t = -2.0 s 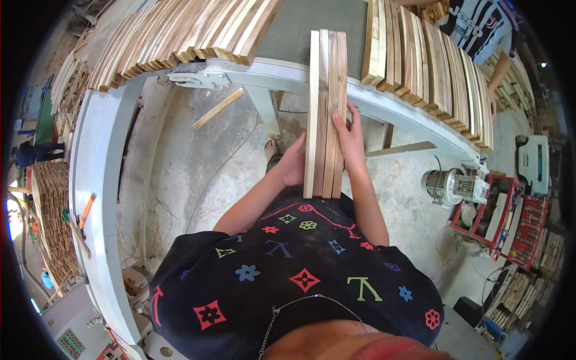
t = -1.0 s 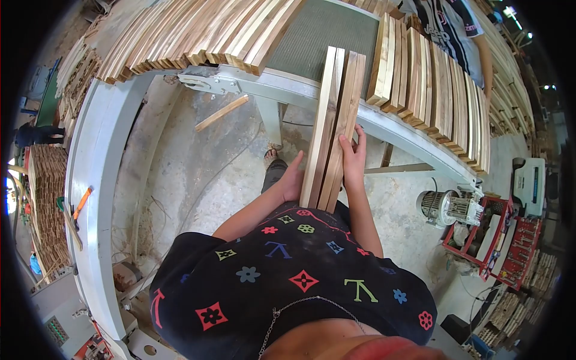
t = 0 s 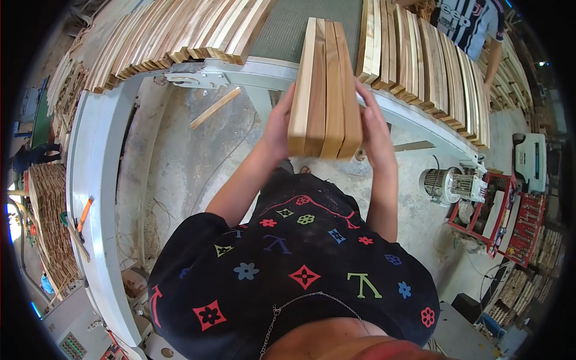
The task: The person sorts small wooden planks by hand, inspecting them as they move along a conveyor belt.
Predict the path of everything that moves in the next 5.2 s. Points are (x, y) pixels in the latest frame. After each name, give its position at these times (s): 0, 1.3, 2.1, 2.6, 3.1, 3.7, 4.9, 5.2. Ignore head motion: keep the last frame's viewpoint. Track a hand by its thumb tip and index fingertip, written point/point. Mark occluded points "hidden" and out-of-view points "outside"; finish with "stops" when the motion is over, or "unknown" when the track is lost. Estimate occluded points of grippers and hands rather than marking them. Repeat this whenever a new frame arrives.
bundle of wooden planks: (325, 90) (332, 67) (322, 94) (309, 106) (305, 102) (309, 100) (289, 63) (297, 81)
left hand: (296, 89)/(325, 86) (300, 59)/(330, 55) (297, 111)/(332, 118) (290, 141)/(322, 152) (287, 132)/(313, 139) (279, 116)/(323, 128) (275, 93)/(303, 101) (279, 106)/(315, 110)
right hand: (361, 107)/(355, 81) (365, 104)/(364, 66) (339, 106)/(346, 93) (290, 153)/(287, 130) (286, 108)/(328, 75) (272, 109)/(275, 83) (254, 81)/(254, 55) (253, 81)/(257, 58)

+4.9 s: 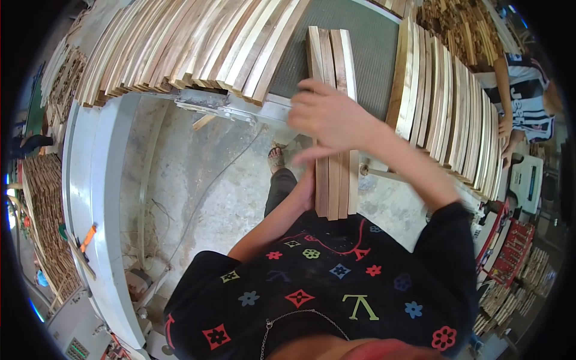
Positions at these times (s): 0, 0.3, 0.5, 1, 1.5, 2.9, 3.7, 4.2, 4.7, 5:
bundle of wooden planks: (335, 121) (344, 152) (344, 146) (341, 124) (298, 37) (298, 37) hidden hidden hidden hidden
bundle of wooden planks: (409, 81) (409, 81) (409, 81) (409, 81) (409, 81) (354, 161) (374, 166) (373, 156) (369, 154) (366, 152)
left hand: (311, 150)/(337, 155) (315, 169)/(349, 173) (326, 170)/(352, 171) (314, 157)/(343, 163) (286, 159)/(308, 168) (338, 191)/(365, 197) (355, 202)/(387, 195) (358, 190)/(386, 178) (356, 198)/(387, 185) (351, 196)/(383, 186)
right hand: (301, 158)/(300, 117) (301, 162)/(308, 128) (356, 84)/(374, 84) (319, 87)/(361, 63) (330, 27)/(336, 24) (365, 192)/(401, 170) (422, 226)/(412, 181) (423, 240)/(429, 188) (419, 233)/(426, 187) (415, 230)/(426, 185)

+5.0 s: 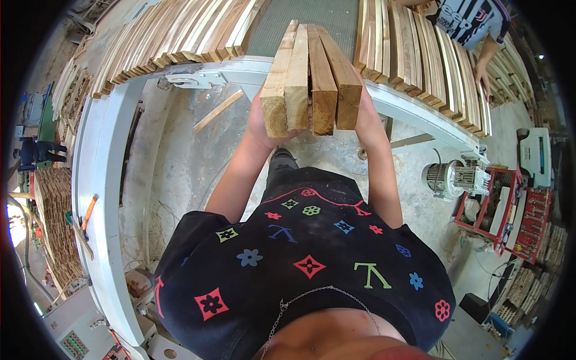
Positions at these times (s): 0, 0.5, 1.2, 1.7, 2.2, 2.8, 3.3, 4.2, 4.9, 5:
bundle of wooden planks: (311, 76) (308, 82) (308, 104) (309, 103) (309, 100) (310, 94) (310, 94) (319, 70) (307, 94) (303, 89)
left hand: (273, 79)/(302, 68) (275, 81)/(302, 70) (287, 123)/(321, 128) (289, 120)/(324, 127) (288, 120)/(325, 129) (290, 116)/(325, 123) (289, 116)/(321, 124) (277, 60)/(314, 54) (286, 118)/(325, 121) (284, 119)/(324, 123)
right hand: (341, 87)/(345, 56) (343, 93)/(342, 62) (317, 105)/(329, 94) (325, 106)/(330, 95) (322, 99)/(327, 90) (320, 97)/(327, 88) (321, 97)/(327, 87) (354, 72)/(347, 52) (284, 104)/(274, 76) (288, 120)/(276, 96)

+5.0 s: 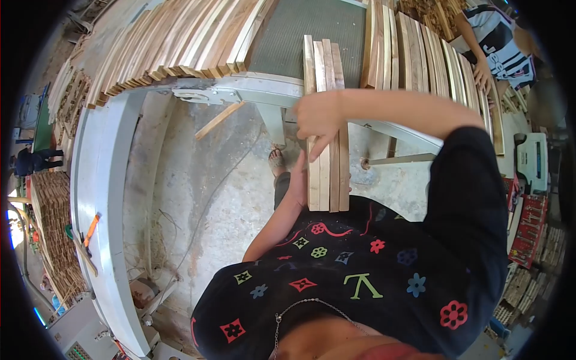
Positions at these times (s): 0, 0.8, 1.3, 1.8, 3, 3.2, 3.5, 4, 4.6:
bundle of wooden planks: (327, 124) (311, 116) (313, 114) (269, 64) (254, 30) (254, 30) (254, 30) hidden hidden
bundle of wooden planks: (380, 47) (380, 47) (380, 47) (380, 47) (338, 80) (327, 120) (330, 128) (341, 107) (346, 107)
left hand: (301, 148)/(340, 152) (295, 141)/(332, 145) (298, 143)/(329, 149) (283, 110)/(313, 122) (318, 124)/(340, 134) (315, 142)/(339, 150) (308, 152)/(331, 158) (303, 98)/(341, 96) unknown
right hand: (308, 152)/(295, 124) (292, 89)/(305, 74) (301, 64)/(319, 58) (274, 59)/(305, 31) (330, 89)/(362, 66) (331, 126)/(359, 107) (348, 122)/(349, 112) (376, 183)/(398, 114) (364, 175)/(396, 111)

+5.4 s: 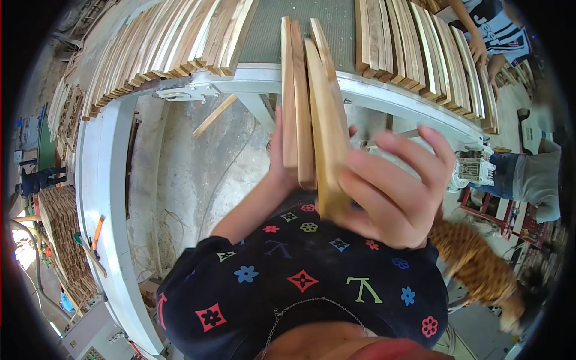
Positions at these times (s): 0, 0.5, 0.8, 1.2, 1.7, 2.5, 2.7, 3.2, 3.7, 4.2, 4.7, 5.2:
bundle of wooden planks: (311, 103) (307, 109) (310, 113) (314, 115) (310, 108) (306, 101) (306, 101) (308, 103) (304, 111) (312, 109) (269, 50) (252, 18)
left hand: (277, 105)/(331, 98) (282, 142)/(325, 144) (292, 140)/(326, 147) (293, 136)/(330, 143) (291, 142)/(317, 147) (285, 131)/(309, 134) (286, 131)/(310, 134) (291, 136)/(313, 138) (290, 135)/(314, 135) (295, 132)/(323, 137) (257, 107)/(289, 109) (301, 105)/(318, 116)
right hand: (338, 183)/(341, 160) (499, 134)/(497, 86) (384, 88)/(364, 82) (325, 110)/(323, 100) (312, 113)/(325, 92) (301, 105)/(317, 78) (304, 106)/(318, 79) (276, 112)/(281, 79) (285, 104)/(272, 72) (319, 92)/(322, 70) (248, 41)/(271, 15) (329, 81)/(344, 68)

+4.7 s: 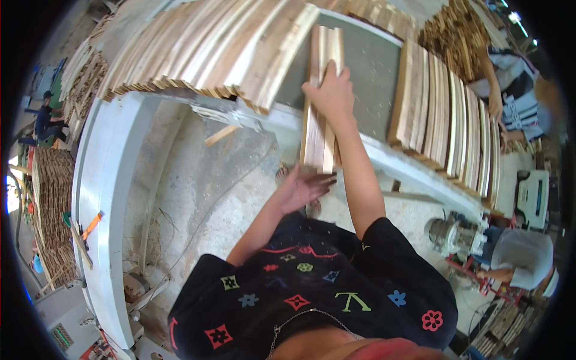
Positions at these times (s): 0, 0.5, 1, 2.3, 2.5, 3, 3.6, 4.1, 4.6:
bundle of wooden planks: (322, 101) (311, 57) (311, 57) hidden hidden hidden hidden hidden hidden
bundle of wooden planks: (412, 97) (412, 97) (400, 92) (348, 176) (347, 175) (350, 173) (352, 167) (352, 158) (338, 176)
left hand: (297, 160)/(327, 168) (341, 170)/(351, 180) (395, 139)/(395, 132) (340, 198)/(363, 207) (329, 203)/(354, 213) (328, 207)/(351, 216) (339, 184)/(367, 180) (355, 200)/(382, 187) (314, 203)/(360, 200)
right hand: (307, 88)/(336, 64) (376, 159)/(393, 148) (394, 163)/(412, 155) (369, 205)/(381, 184) (363, 205)/(376, 182) (366, 204)/(379, 183) (384, 300)/(410, 260) (376, 272)/(399, 276) (353, 284)/(362, 277)

